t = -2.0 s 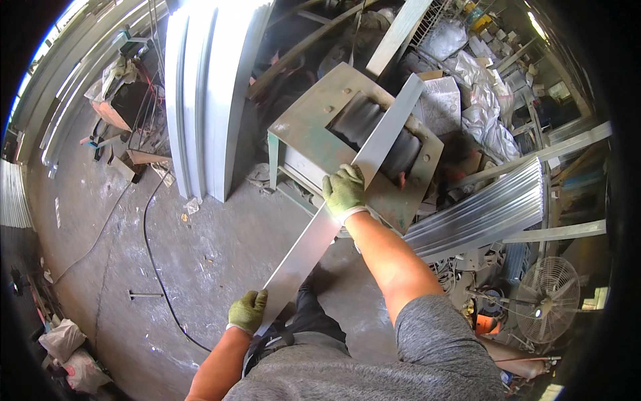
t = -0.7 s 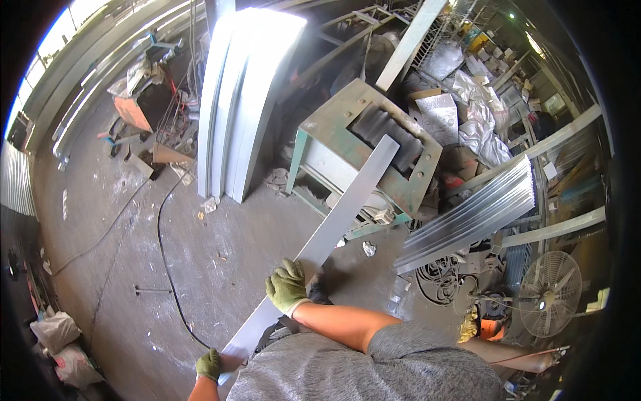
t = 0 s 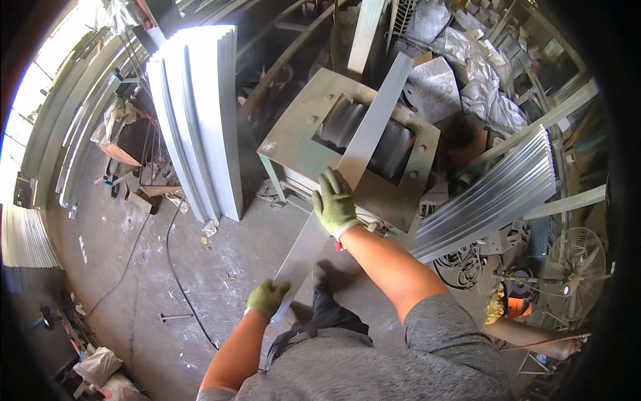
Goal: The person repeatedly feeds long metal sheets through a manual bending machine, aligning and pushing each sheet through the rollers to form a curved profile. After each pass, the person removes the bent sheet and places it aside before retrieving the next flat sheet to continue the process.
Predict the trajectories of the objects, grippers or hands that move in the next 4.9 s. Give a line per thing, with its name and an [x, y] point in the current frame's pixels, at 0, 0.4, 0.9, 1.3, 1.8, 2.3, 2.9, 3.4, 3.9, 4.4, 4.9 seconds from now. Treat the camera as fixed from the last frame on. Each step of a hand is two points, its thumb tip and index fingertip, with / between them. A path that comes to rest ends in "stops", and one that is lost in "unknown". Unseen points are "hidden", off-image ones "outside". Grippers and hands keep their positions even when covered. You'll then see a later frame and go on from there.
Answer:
long silver metal strip: [346, 180] [375, 129] [388, 102] [377, 121] [386, 118] [377, 137] [372, 139] [357, 154] [354, 179] [336, 213] [304, 261]
left hand: [288, 285]/[276, 288] [329, 208]/[315, 214] [359, 160]/[343, 164] [346, 195]/[330, 201] [370, 162]/[353, 171] [352, 199]/[338, 208] [344, 214]/[327, 217] [323, 237]/[306, 246] [312, 273]/[297, 278] [283, 313]/[274, 313] [250, 349]/[244, 350]
right hand: [316, 192]/[323, 178] [334, 186]/[337, 175] [363, 161]/[364, 152] [364, 152]/[366, 143] [383, 124]/[386, 119] [371, 153]/[375, 143] [358, 165]/[363, 155] [359, 143]/[366, 135] [352, 171]/[362, 157] [325, 220]/[337, 204] [283, 287]/[293, 271]

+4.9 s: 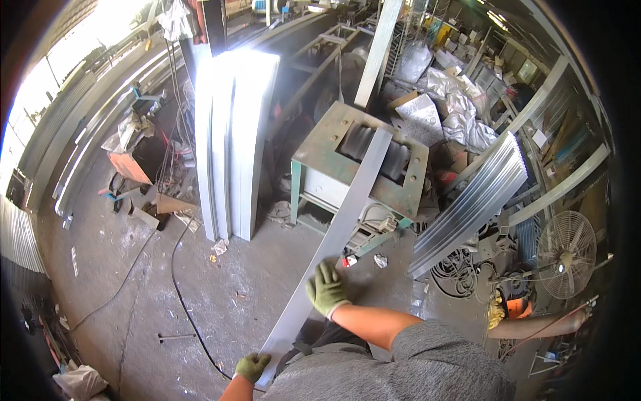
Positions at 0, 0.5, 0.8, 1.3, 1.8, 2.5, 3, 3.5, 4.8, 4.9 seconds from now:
long silver metal strip: [325, 261] [313, 211] [355, 127] [291, 249] [338, 255] [372, 198] [365, 212] [351, 243] [363, 204] [362, 206]
left hand: [269, 357]/[260, 361] [237, 338]/[234, 338] [277, 300]/[266, 288] [208, 296]/[173, 272] [241, 360]/[236, 346] [325, 301]/[315, 299] [309, 323]/[306, 320] [289, 359]/[283, 355] [331, 265]/[321, 278] [327, 271]/[317, 283]
right hand: [308, 282]/[318, 266] [313, 248]/[312, 242] [317, 228]/[313, 219] [363, 257]/[362, 248] [351, 249]/[341, 243] [382, 178]/[377, 177] [376, 194]/[371, 194] [357, 233]/[352, 231] [355, 165]/[362, 170] [353, 169]/[360, 174]

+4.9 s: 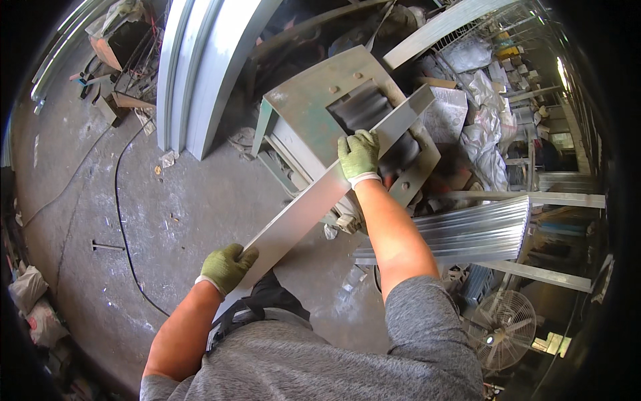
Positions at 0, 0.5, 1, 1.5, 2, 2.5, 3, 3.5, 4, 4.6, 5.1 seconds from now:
long silver metal strip: [329, 190] [296, 218] [273, 235] [294, 218] [271, 231] [310, 198] [310, 192] [271, 227] [305, 195] [289, 195] [331, 177]
left hand: [255, 253]/[241, 258] [217, 278]/[213, 281] [190, 296]/[190, 299] [209, 280]/[208, 281] [181, 311]/[181, 312] [230, 273]/[229, 260] [220, 290]/[226, 269] [186, 316]/[192, 300] [214, 277]/[212, 259] [203, 288]/[198, 279] [268, 236]/[251, 238]
right hand: [340, 138]/[347, 146] [306, 169]/[313, 178] [268, 206]/[276, 211] [298, 179]/[305, 185] [240, 236]/[248, 235] [296, 170]/[310, 182] [275, 183]/[290, 193] [223, 238]/[238, 247] [272, 183]/[286, 195] [249, 203]/[262, 209] [323, 145]/[331, 156]

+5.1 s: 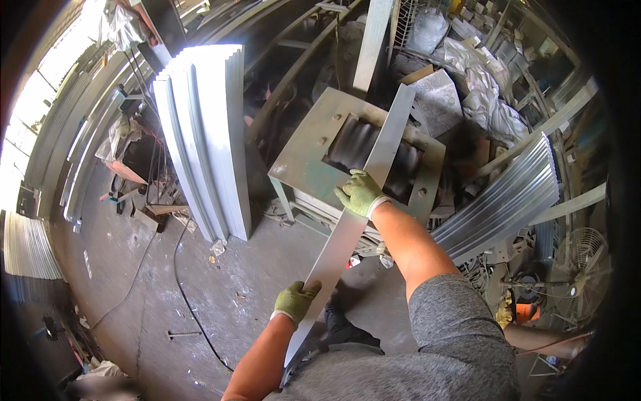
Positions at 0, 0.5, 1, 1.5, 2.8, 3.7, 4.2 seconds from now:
long silver metal strip: [355, 216] [341, 242] [329, 262] [323, 275] [302, 250] [175, 144] [156, 157]
left hand: [318, 286]/[307, 292] [296, 322]/[290, 325] [284, 340]/[279, 341] [276, 352]/[272, 352] [230, 347]/[213, 337] [216, 249]/[181, 226] [191, 202]/[170, 185]
right hand: [336, 191]/[348, 197] [315, 239]/[328, 241] [300, 263]/[313, 265] [291, 283]/[304, 284] [327, 231]/[315, 220] [359, 231]/[347, 231] [367, 239]/[364, 239]

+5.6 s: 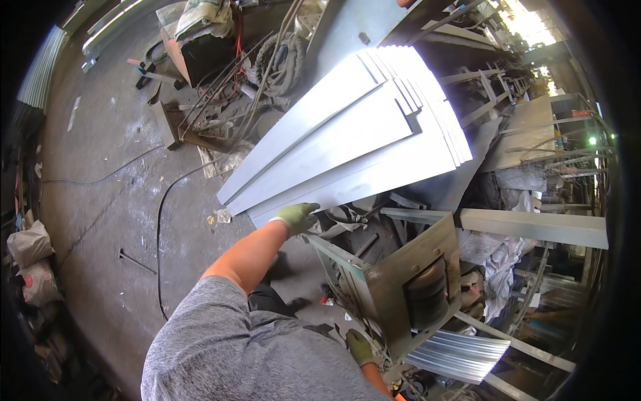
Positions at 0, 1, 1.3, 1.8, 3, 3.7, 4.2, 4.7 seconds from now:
left hand: [314, 217]/[315, 202] [263, 255]/[260, 251] [242, 274]/[238, 269] [259, 312]/[251, 302] [301, 148]/[293, 139] [262, 187]/[251, 183] [235, 268]/[226, 259] [208, 299]/[197, 291]
right hand: [347, 333]/[348, 330] [332, 348]/[330, 344] [341, 357]/[338, 356] [365, 370]/[359, 369] [319, 353]/[317, 351] [322, 353]/[322, 351] [374, 373]/[374, 377] [439, 359]/[441, 370]

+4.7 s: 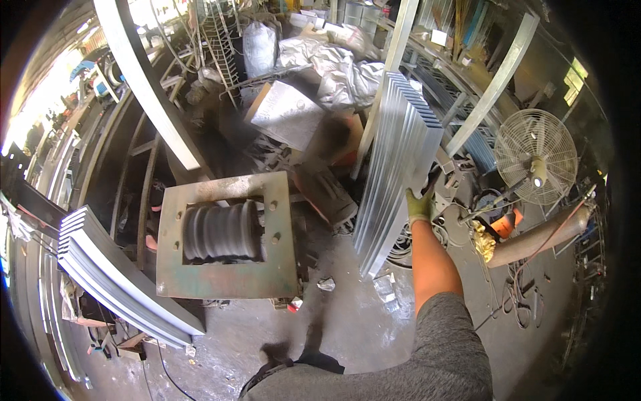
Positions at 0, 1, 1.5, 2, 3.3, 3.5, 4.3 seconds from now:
long silver metal strip: [409, 200] [424, 230] [332, 330] [246, 340] [243, 303] [251, 316] [249, 328]
left hand: [220, 400]/outside [248, 383]/[243, 381] [261, 381]/[238, 362] outside/[230, 397] outside outside outside
right hand: [407, 190]/[434, 185] [429, 219]/[444, 206] [379, 299]/[375, 284] [237, 332]/[240, 318] [230, 291]/[240, 294] [237, 305]/[248, 308] [236, 325]/[247, 323]

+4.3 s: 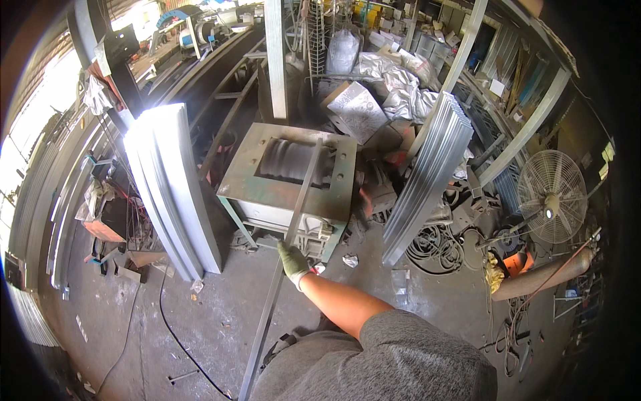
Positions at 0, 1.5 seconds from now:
long silver metal strip: [283, 256] [319, 127]
left hand: [250, 395]/[243, 392] [304, 185]/[293, 193]
right hand: [277, 242]/[282, 251] [395, 295]/[394, 302]

